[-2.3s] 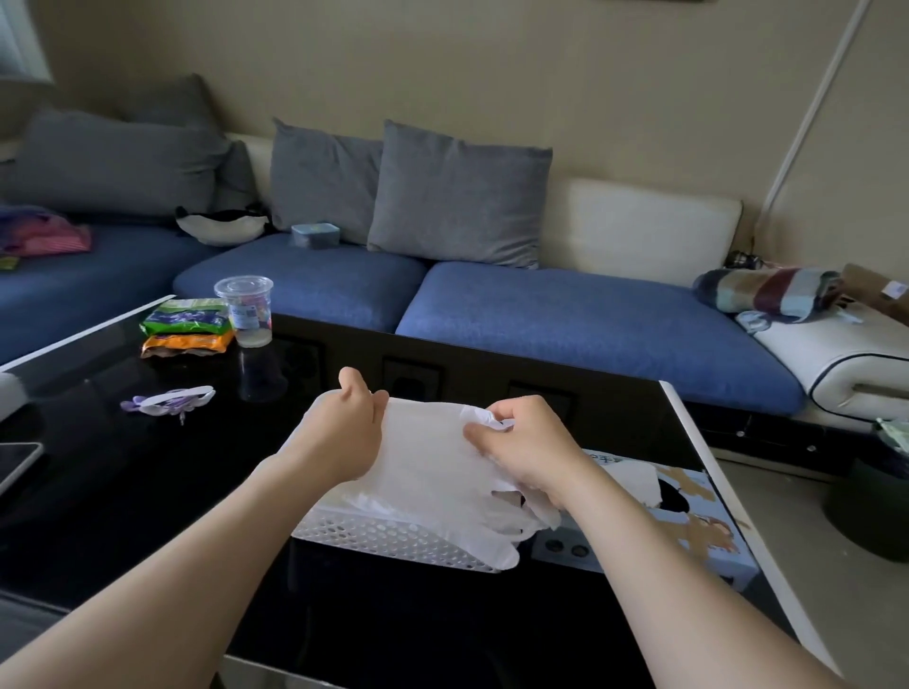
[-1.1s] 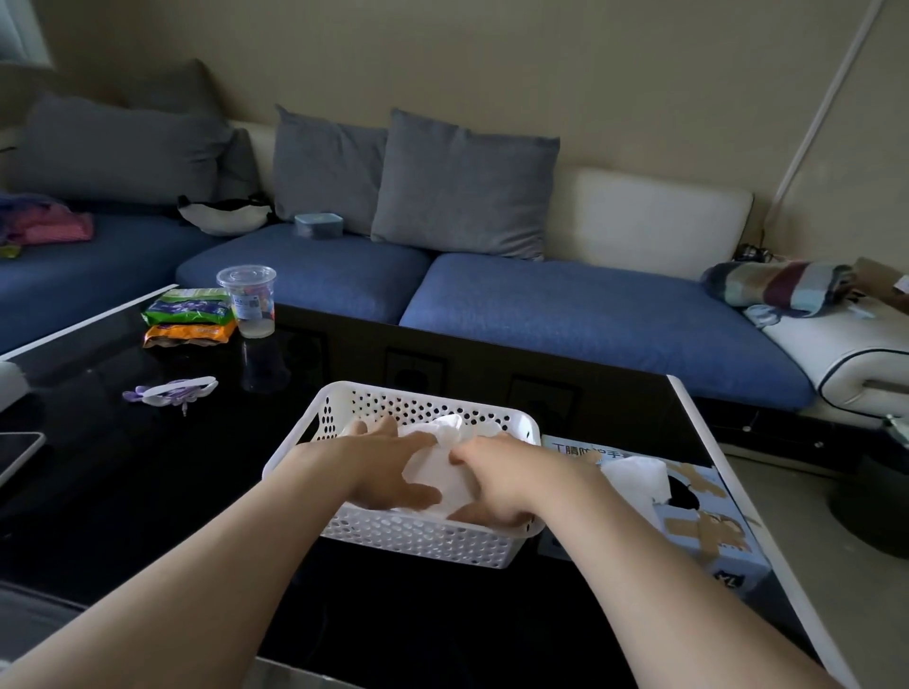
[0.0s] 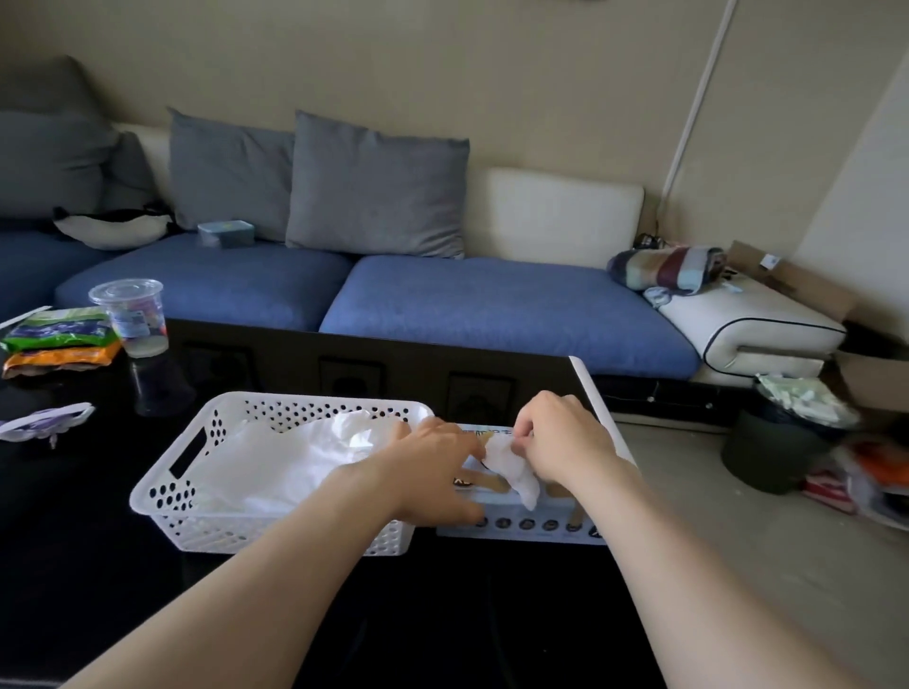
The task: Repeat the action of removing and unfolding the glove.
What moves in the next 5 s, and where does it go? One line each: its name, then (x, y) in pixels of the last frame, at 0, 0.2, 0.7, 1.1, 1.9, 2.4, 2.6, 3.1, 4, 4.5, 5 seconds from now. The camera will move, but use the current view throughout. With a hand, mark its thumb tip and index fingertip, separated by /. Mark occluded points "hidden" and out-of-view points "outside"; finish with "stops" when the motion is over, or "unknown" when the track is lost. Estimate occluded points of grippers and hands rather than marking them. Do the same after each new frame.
white disposable glove: (508, 462) (513, 450) (518, 438) (532, 419) (498, 403) (439, 428) (443, 438) (391, 436) (322, 467) (349, 471) (356, 462)
left hand: (483, 506)/(488, 453) (498, 519)/(500, 442) (494, 532)/(514, 421) (494, 519)/(518, 429) (472, 339)/(489, 407) (458, 353)/(457, 372) (446, 346)/(437, 381) (340, 357)/(334, 397) (252, 382)/(221, 404) (326, 421)/(318, 411) (353, 474)/(339, 426)
right hand: (528, 440)/(524, 451) (549, 434)/(546, 437) (544, 391)/(539, 422) (558, 370)/(546, 411) (524, 339)/(499, 367) (474, 375)/(453, 369) (473, 399)/(479, 409) (412, 401)/(412, 409) (332, 409)/(356, 384) (380, 444)/(371, 428) (382, 458)/(367, 444)

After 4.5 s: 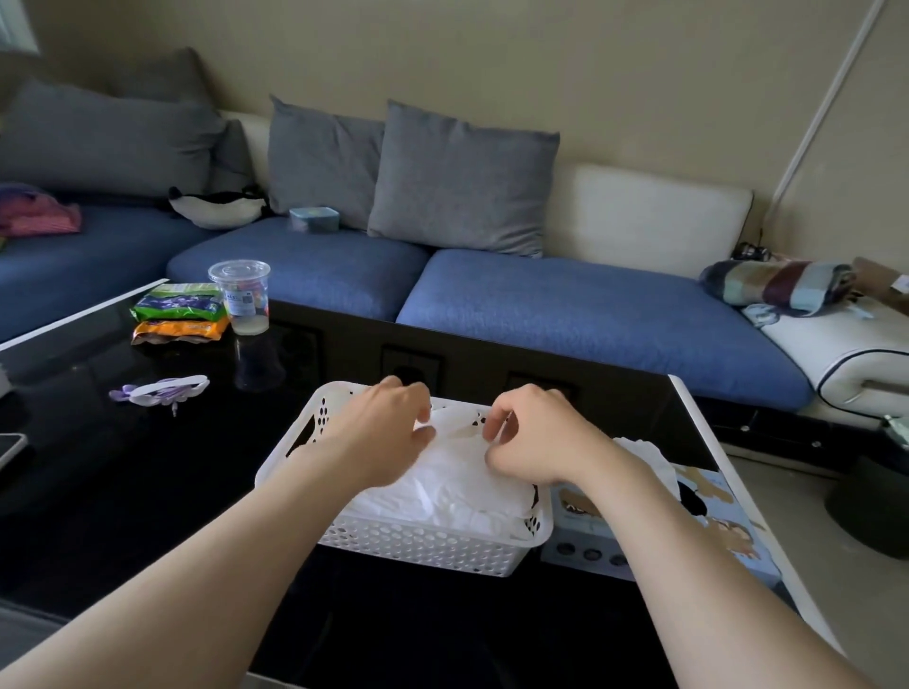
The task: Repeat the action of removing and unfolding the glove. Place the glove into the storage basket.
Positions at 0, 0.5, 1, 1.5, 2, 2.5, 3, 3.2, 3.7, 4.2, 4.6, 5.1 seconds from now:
white disposable glove: (447, 476) (460, 469) (476, 484) (410, 465) stops
white disposable glove: (649, 463) (649, 463) (649, 463) (641, 493) (667, 483) (696, 468) (737, 432) (697, 463) (621, 452) (614, 444) (631, 457) (625, 447)
left hand: (435, 423)/(426, 412) (462, 483)/(442, 429) (466, 453)/(452, 430) (579, 468)/(574, 449) (633, 516)/(615, 469) (624, 531)/(625, 503) (625, 454)/(647, 454) (653, 368)/(631, 429) (582, 358)/(565, 385) (576, 351)/(560, 375) (611, 366)/(612, 404) (573, 347)/(564, 387)
right hand: (492, 456)/(481, 437) (499, 473)/(484, 455) (516, 454)/(496, 470) (623, 487)/(605, 420) (661, 439)/(644, 453) (709, 381)/(686, 392) (786, 339)/(748, 342) (675, 354)/(644, 363) (564, 418)/(593, 392) (613, 393)/(590, 400) (634, 395)/(595, 391) (609, 411)/(605, 430)

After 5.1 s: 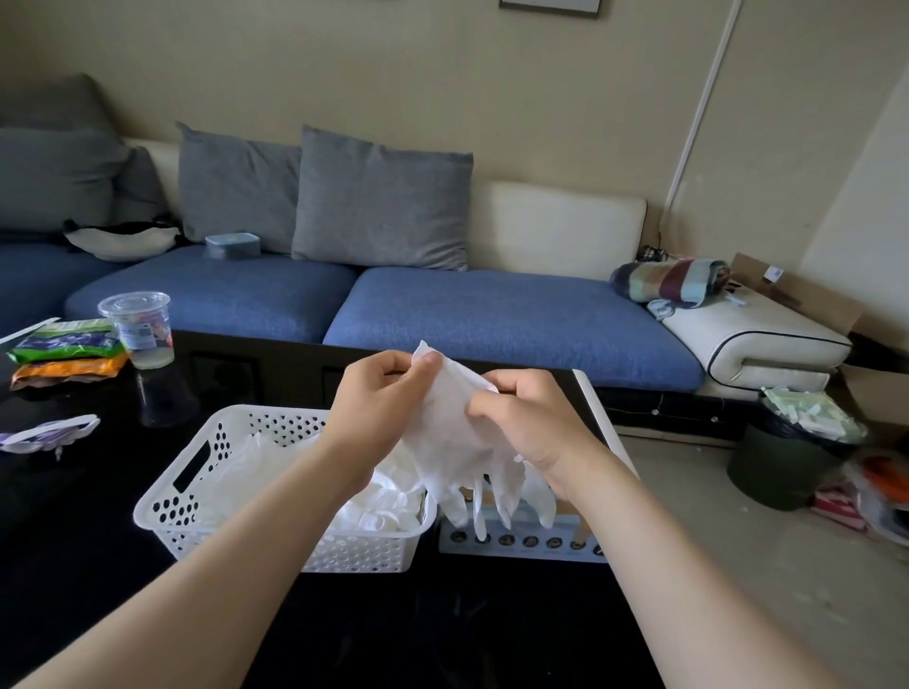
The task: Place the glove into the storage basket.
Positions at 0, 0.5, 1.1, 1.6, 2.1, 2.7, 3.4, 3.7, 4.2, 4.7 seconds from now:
white disposable glove: (454, 430) (460, 454) (435, 461) (393, 445) (289, 462) (266, 476) (288, 472) (296, 474) (315, 476) (348, 479)
left hand: (435, 350)/(434, 387) (422, 364)/(441, 399) (424, 351)/(416, 394) (391, 364)/(366, 403) (301, 383)/(262, 420) (282, 414)/(238, 404) (342, 491)/(336, 443) (355, 508)/(346, 435) (374, 519)/(361, 430) (375, 493)/(356, 415)
right hand: (471, 404)/(465, 421) (484, 389)/(489, 421) (468, 432)/(455, 440) (447, 401)/(443, 425) (359, 399)/(368, 421) (341, 425)/(350, 407) (366, 498)/(351, 483) (385, 498)/(361, 470) (408, 512)/(382, 479) (397, 513)/(377, 450)

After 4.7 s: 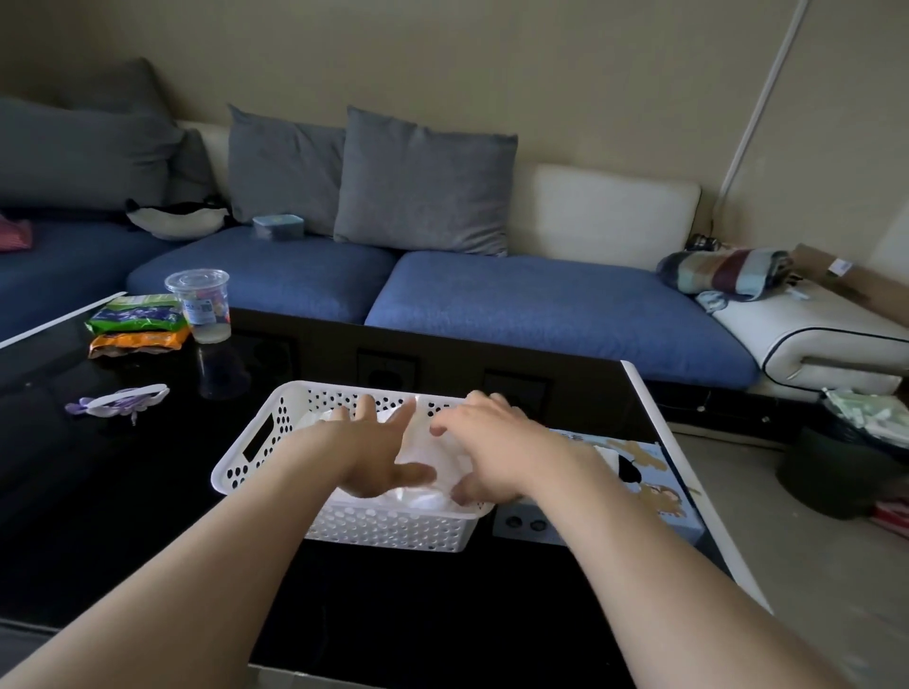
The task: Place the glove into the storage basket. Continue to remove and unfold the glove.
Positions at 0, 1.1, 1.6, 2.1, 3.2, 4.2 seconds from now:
white disposable glove: (430, 457) (396, 461) (396, 461) (396, 461) (396, 461) hidden
white disposable glove: hidden (601, 444) (617, 394) (575, 412) (455, 438) (355, 448)
left hand: (434, 474)/(412, 396) (545, 508)/(554, 476) (556, 493)/(542, 454) (529, 340)/(561, 392) (383, 359)/(398, 359) (320, 426)/(327, 423)
right hand: (456, 494)/(434, 432) (621, 403)/(608, 424) (662, 339)/(637, 350) (598, 365)/(582, 359) (494, 423)/(482, 422) (435, 419)/(426, 404)

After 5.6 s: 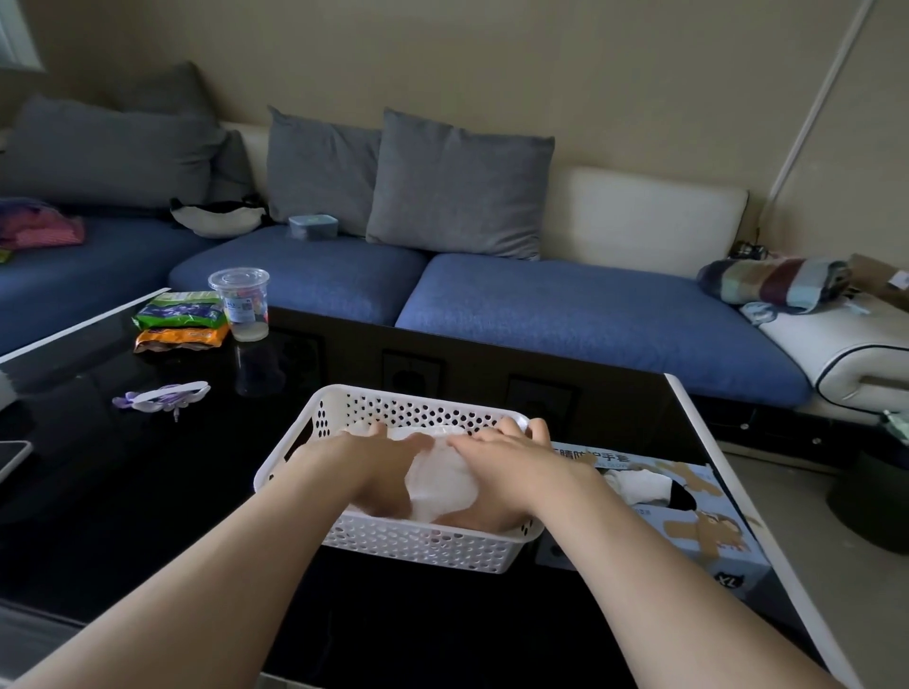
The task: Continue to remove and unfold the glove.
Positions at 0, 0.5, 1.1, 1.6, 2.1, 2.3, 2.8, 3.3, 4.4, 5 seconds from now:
white disposable glove: (438, 476) (496, 487) stops
white disposable glove: (639, 486) (633, 487) (625, 487) (629, 476) (640, 464) (649, 457) (657, 412) (582, 442) (528, 456) (465, 460)
left hand: (415, 520)/(436, 439) (468, 462)/(466, 434) (591, 500)/(600, 454) (605, 489)/(617, 450) (621, 501)/(619, 481) (625, 513)/(620, 477) (630, 471)/(618, 461) (596, 368)/(583, 392) (499, 351)/(480, 396) (418, 371)/(400, 405)
right hand: (446, 525)/(451, 456) (511, 421)/(506, 412) (632, 485)/(635, 486) (636, 446)/(642, 456) (665, 416)/(646, 430) (689, 401)/(664, 420) (722, 362)/(689, 369) (638, 387)/(595, 407) (545, 420)/(536, 444) (530, 442)/(540, 445)

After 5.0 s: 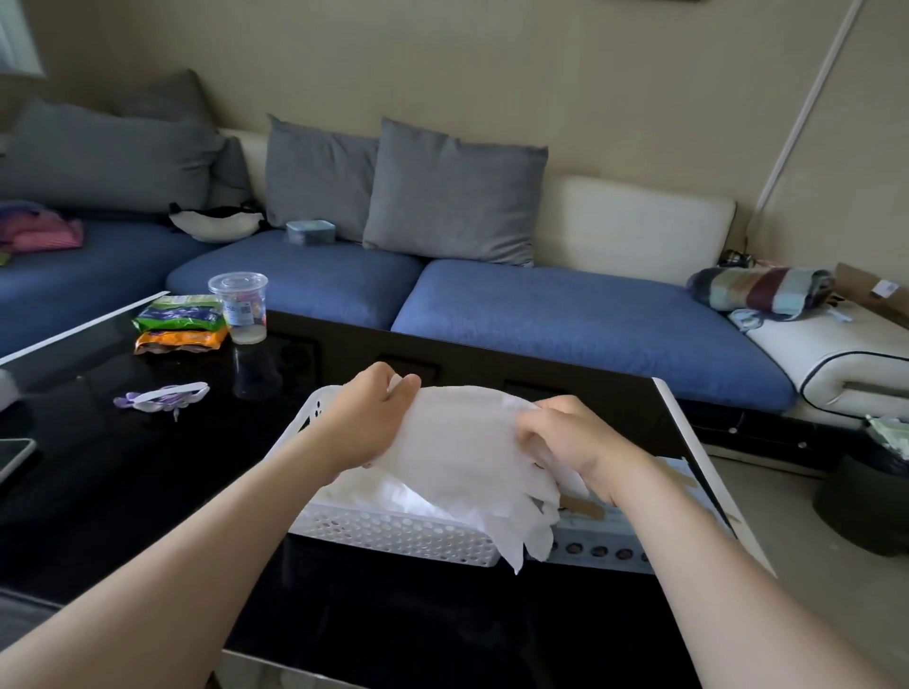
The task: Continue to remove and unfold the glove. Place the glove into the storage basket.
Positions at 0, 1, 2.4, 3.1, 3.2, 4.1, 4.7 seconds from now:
white disposable glove: (457, 457) (444, 477) (385, 453) stops
white disposable glove: hidden hidden (608, 481) (625, 467) (628, 461) (644, 456) (651, 414)
left hand: (413, 372)/(395, 404) (422, 456)/(428, 427) (548, 451)/(535, 434) (606, 525)/(579, 470) (615, 527)/(579, 458) (589, 487)/(598, 481) (642, 491)/(604, 410)
right hand: (519, 440)/(528, 442) (434, 442)/(448, 421) (610, 487)/(594, 460) (648, 428)/(633, 451) (654, 418)/(633, 435) (677, 414)/(647, 402) (685, 375)/(662, 372)

